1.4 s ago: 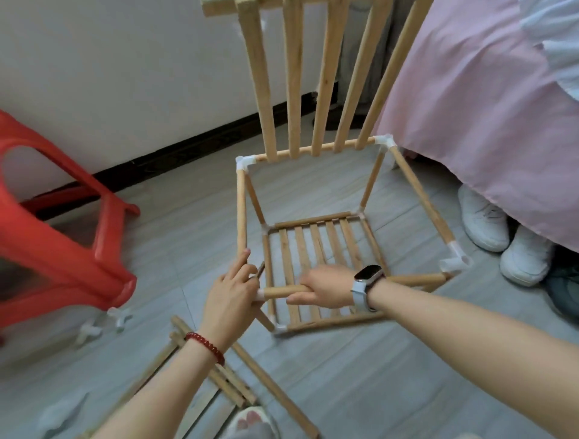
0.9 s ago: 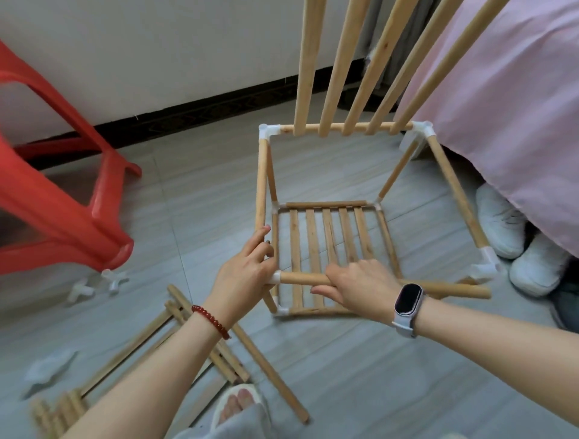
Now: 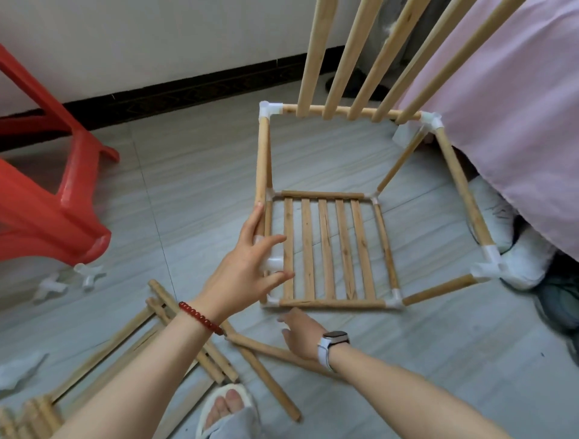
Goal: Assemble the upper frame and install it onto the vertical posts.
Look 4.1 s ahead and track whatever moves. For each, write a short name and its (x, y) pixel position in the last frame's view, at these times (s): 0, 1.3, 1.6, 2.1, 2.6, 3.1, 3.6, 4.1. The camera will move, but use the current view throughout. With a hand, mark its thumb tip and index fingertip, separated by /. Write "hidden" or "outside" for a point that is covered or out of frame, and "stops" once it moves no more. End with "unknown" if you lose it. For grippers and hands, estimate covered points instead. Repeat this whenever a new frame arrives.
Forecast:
wooden slatted rack with white connectors: (344, 199) (387, 196) (375, 195) (378, 199) (370, 203) (369, 200) (380, 204) (375, 206)
wooden rod: (289, 357) (307, 316) stops
left hand: (294, 273)/(286, 237) (288, 272)/(277, 213) (284, 268)/(271, 209) (284, 255)/(264, 211) (375, 249)/(384, 208) (463, 264)/(458, 253) (489, 279)/(469, 265) (500, 279)/(462, 264)
right hand: (285, 324)/(279, 314) (349, 253)/(351, 245) (345, 268)/(340, 266) (328, 249)/(318, 245) (475, 262)/(454, 224) (488, 269)/(480, 264) (482, 270)/(472, 258) (483, 231)/(466, 240)

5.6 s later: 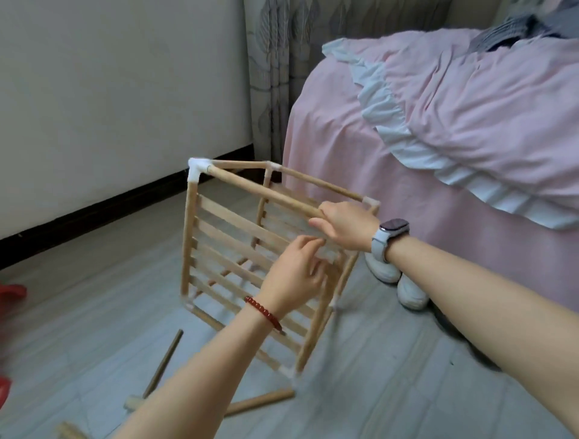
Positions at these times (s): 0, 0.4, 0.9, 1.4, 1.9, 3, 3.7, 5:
wooden slatted rack with white connectors: (267, 253) (302, 270) (323, 271) (316, 269) (272, 269) (268, 281) (257, 284) (268, 279)
left hand: (323, 257)/(325, 237) (209, 256)/(219, 243) (245, 257)/(258, 272) (239, 236)/(239, 223) (273, 274)/(254, 301) (291, 300)/(276, 312) (257, 250)/(253, 262) (337, 243)/(354, 238)
right hand: (308, 216)/(322, 220) (360, 270)/(372, 271) (245, 265)/(255, 283) (236, 280)/(253, 280) (296, 317)/(293, 308) (291, 321)/(302, 319) (357, 254)/(349, 241) (343, 259)/(341, 260)

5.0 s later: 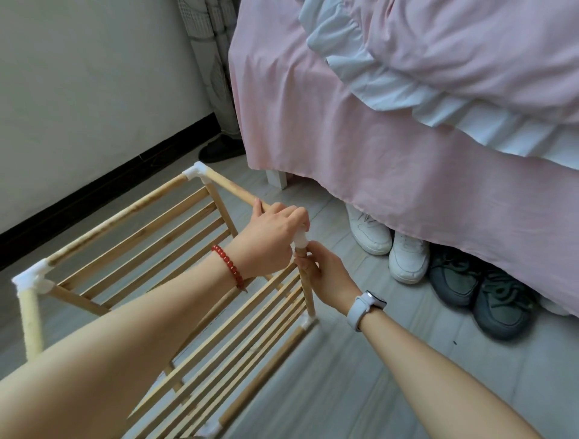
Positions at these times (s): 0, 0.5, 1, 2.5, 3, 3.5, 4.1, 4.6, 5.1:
wooden slatted rack with white connectors: (190, 299) (197, 282) (217, 270) (236, 289) (238, 285) (240, 288) (234, 294) (231, 295) (206, 309)
left hand: (282, 236)/(306, 225) (191, 183)/(198, 159) (150, 344)/(159, 336) (140, 320)/(140, 299) (136, 318)/(143, 299) (135, 322)/(140, 301) (143, 315)/(138, 309) (200, 282)/(198, 275) (301, 331)/(291, 376)
right hand: (298, 253)/(295, 255) (236, 186)/(238, 189) (189, 329)/(199, 308) (175, 379)/(196, 362) (178, 372)/(198, 359) (176, 376)/(196, 362) (179, 379)/(188, 359) (365, 262)/(360, 293) (346, 305)/(353, 317)

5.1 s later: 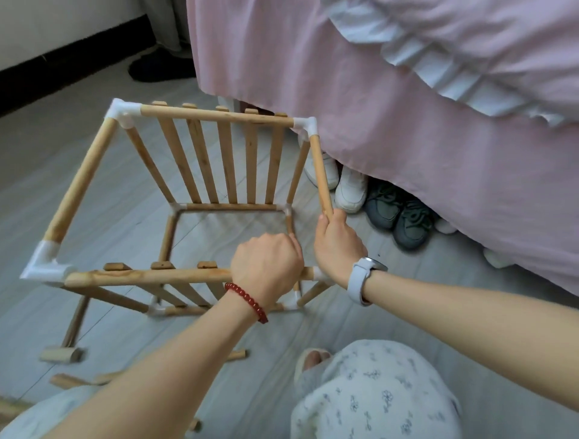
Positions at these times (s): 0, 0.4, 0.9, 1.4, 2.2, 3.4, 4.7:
wooden slatted rack with white connectors: (204, 213) (205, 213) (221, 243) (214, 241) (223, 249) (238, 252) (241, 240)
left hand: (291, 227)/(283, 259) (295, 229)/(292, 249) (117, 234)/(116, 210) (109, 308)/(111, 283) (132, 308)/(147, 298) (146, 312)/(148, 280) (144, 249)/(153, 277)
right hand: (324, 210)/(326, 221) (330, 209)/(332, 218) (245, 226)/(239, 216) (112, 303)/(136, 277) (147, 314)/(158, 302) (168, 320)/(166, 303) (189, 333)/(193, 315)

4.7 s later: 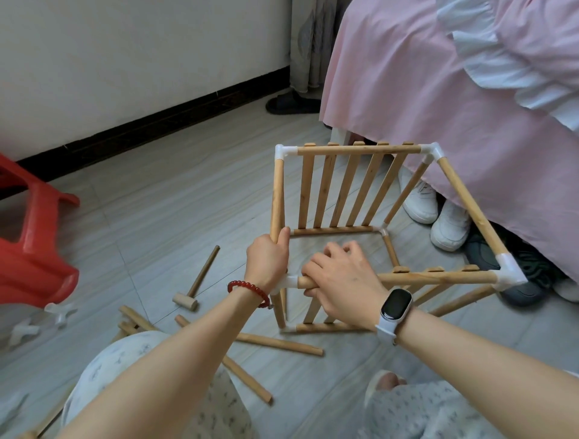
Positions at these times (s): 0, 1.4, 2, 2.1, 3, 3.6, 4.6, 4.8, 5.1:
wooden slatted rack with white connectors: (362, 231) (367, 234) (366, 236) (368, 238) (372, 240) (376, 245) (358, 216) (351, 219) (353, 233)
left hand: (285, 223)/(285, 247) (284, 221)/(284, 250) (289, 240)/(275, 240) (291, 246)/(277, 248) (275, 246)/(271, 262) (288, 193)/(297, 190) (267, 144)/(258, 140) (257, 168)/(254, 160) (259, 179)/(261, 178)
right hand: (306, 297)/(313, 282) (289, 287)/(300, 282) (317, 296)/(324, 270) (326, 293)/(333, 273) (324, 292)/(326, 289) (324, 209)/(329, 200) (282, 135)/(275, 132) (275, 153)/(268, 150) (280, 180)/(277, 179)

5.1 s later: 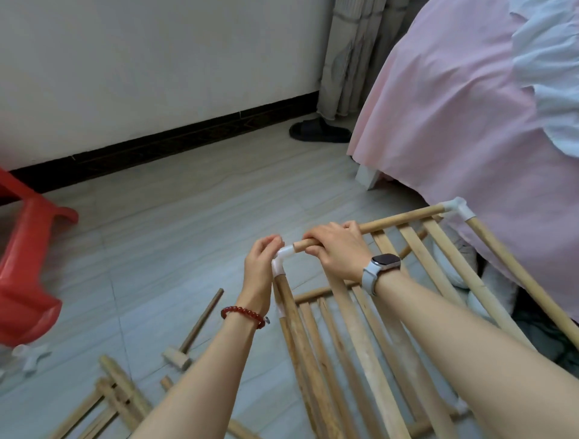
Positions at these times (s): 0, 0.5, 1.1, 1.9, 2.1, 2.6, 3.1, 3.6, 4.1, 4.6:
wooden slatted rack with white connectors: (394, 326) (401, 325) (409, 343) (429, 366) (442, 370) (448, 358) (418, 302) (418, 307) (404, 302) (403, 320)
left hand: (281, 239)/(283, 236) (286, 269)/(285, 254) (294, 258)/(288, 240) outside outside (405, 309)/(373, 330) (336, 287)/(341, 317) (378, 317)/(374, 290) (431, 366)/(383, 335) (460, 368)/(434, 399)
right hand: (306, 242)/(302, 239) (306, 247)/(303, 250) (317, 240)/(311, 228) outside outside (467, 252)/(451, 213) (387, 310)/(398, 343) (489, 334)/(508, 372) (455, 386)/(473, 390) (497, 372)/(516, 417)

